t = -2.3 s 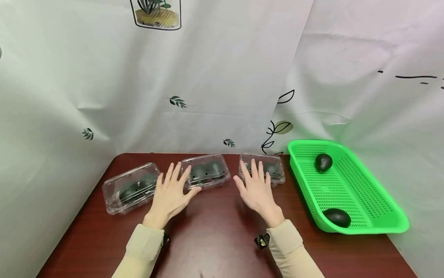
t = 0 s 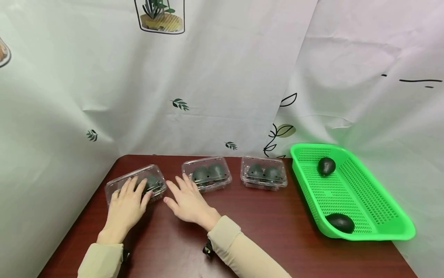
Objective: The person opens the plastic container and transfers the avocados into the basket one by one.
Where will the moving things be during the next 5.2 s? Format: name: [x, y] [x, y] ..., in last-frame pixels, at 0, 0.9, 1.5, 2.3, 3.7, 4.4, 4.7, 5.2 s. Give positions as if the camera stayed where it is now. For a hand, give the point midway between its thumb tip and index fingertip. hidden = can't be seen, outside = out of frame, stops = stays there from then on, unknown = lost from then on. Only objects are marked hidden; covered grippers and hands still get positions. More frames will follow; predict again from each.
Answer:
clear plastic clamshell container: [136, 189] [136, 189] [136, 189] [139, 189] [146, 191] stops
left hand: [142, 188] [113, 187] [95, 189] [104, 199] [111, 201] [114, 199] stops
right hand: [160, 192] [143, 202] [137, 205] [126, 209] [126, 215] [126, 210] [149, 204] [152, 196]

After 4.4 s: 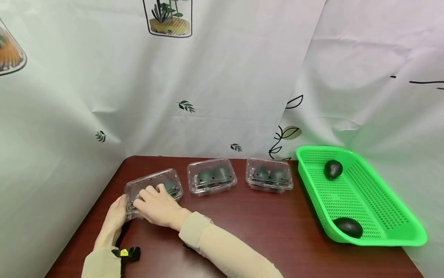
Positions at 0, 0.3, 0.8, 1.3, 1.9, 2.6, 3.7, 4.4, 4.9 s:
right hand: [133, 210] [155, 204] [158, 197] [153, 184] [148, 167] [145, 147] [149, 158] [133, 192] [135, 202]

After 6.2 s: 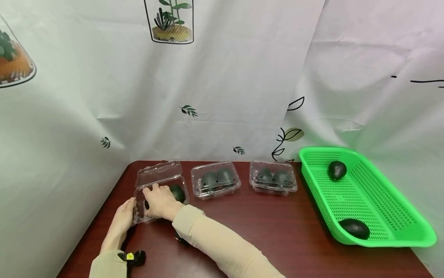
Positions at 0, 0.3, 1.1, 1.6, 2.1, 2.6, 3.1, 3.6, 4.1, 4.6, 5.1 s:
dark green avocado: [153, 201] [151, 197] [184, 179] [229, 157] [275, 147] [314, 155] [333, 175] [330, 188] [351, 191] stops
right hand: [139, 206] [137, 202] [172, 183] [218, 160] [264, 149] [303, 157] [320, 177] [319, 191] [320, 191] [310, 164] [255, 160]

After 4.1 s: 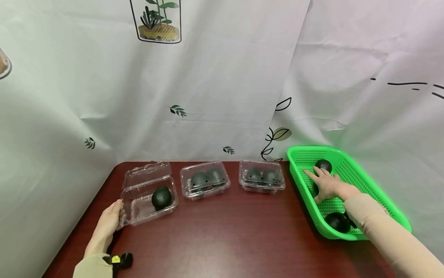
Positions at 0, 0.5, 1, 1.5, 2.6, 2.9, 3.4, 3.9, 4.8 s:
right hand: [307, 188] [297, 162] [243, 159] [197, 169] [146, 197] [145, 201] [146, 204] [141, 204] [142, 202]

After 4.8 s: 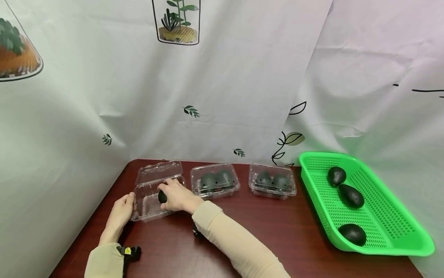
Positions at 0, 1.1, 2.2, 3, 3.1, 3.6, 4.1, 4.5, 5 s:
dark green avocado: [167, 196] [172, 181] [284, 158] [341, 180] [339, 186] [336, 197] [334, 200] [328, 201] [328, 201]
right hand: [153, 199] [165, 180] [285, 155] [341, 178] [339, 182] [332, 194] [326, 201] [327, 191] [321, 178]

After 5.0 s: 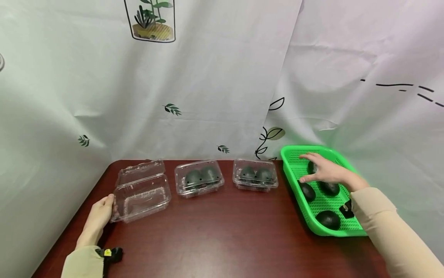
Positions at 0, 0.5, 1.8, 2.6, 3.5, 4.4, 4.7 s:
clear plastic clamshell container: [142, 193] [134, 194] [123, 186] stops
left hand: [106, 204] [98, 204] [84, 175] [157, 169] [169, 178] [171, 182] [171, 182]
right hand: [299, 169] [278, 156] [205, 179] [186, 187] [175, 196] [176, 193] [178, 192]

